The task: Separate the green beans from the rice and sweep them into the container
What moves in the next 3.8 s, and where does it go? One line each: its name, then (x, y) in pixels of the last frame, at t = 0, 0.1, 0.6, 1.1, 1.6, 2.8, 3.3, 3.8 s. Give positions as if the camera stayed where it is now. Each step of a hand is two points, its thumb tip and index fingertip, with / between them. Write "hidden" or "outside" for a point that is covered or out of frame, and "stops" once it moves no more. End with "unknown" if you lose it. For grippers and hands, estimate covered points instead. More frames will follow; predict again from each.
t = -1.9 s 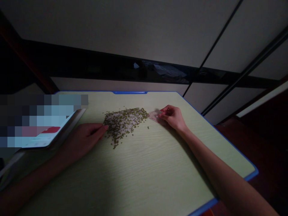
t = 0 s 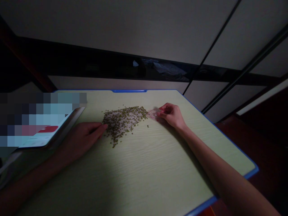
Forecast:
clear pink plastic protractor: (154, 114) (154, 114) (153, 116) (153, 114) (152, 117) (151, 116) (150, 116) (150, 119)
right hand: (158, 114)/(160, 112) (157, 113)/(160, 111) (156, 115)/(158, 112) (156, 115)/(158, 112) (155, 116)/(157, 113) (154, 116)/(156, 112) (152, 116)/(154, 112) (153, 118)/(156, 114)

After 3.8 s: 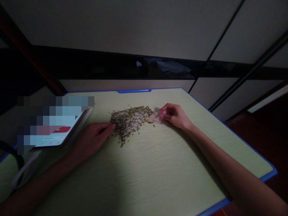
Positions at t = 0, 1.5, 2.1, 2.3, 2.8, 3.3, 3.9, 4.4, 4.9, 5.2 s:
right hand: (159, 117)/(162, 113) (160, 115)/(162, 112) (157, 117)/(159, 113) (157, 116)/(158, 113) stops

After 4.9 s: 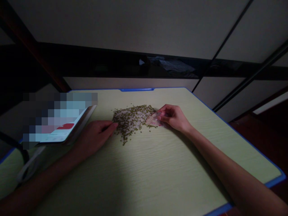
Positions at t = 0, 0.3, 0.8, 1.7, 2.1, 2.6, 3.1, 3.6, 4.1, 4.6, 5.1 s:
right hand: (157, 118)/(159, 114) (158, 117)/(160, 114) (159, 116)/(161, 113) (157, 118)/(158, 114) (156, 117)/(157, 114) (157, 119)/(157, 115) (156, 119)/(156, 114) (154, 117)/(151, 113) (153, 119)/(150, 115) (155, 119)/(152, 115) (154, 117)/(151, 113)

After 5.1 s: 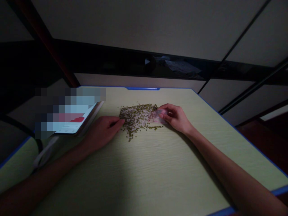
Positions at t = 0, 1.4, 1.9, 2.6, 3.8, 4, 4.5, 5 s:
clear pink plastic protractor: (157, 117) (155, 121) (156, 123) (156, 124) (154, 127) (155, 126) (157, 123) (157, 121)
small bunch of green mung beans: (155, 128) (155, 128) (155, 131) (156, 132) (156, 135) stops
right hand: (159, 115)/(157, 111) (158, 118)/(155, 115) (159, 121)/(156, 117) (159, 121)/(156, 118) (157, 125)/(153, 121) (157, 124)/(154, 121) (159, 121)/(157, 118) (158, 121)/(156, 117)

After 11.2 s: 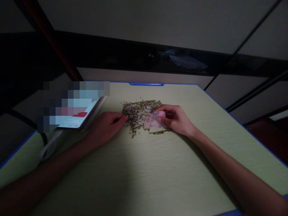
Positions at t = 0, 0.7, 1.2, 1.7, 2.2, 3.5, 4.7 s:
clear pink plastic protractor: (154, 121) (154, 121) (151, 123) (152, 123) (153, 122) (149, 122) (148, 126)
right hand: (156, 119)/(153, 115) (155, 120)/(153, 116) (153, 121)/(151, 117) (152, 121)/(150, 118) (154, 120)/(152, 116) (151, 121)/(148, 117) (150, 124)/(147, 121)

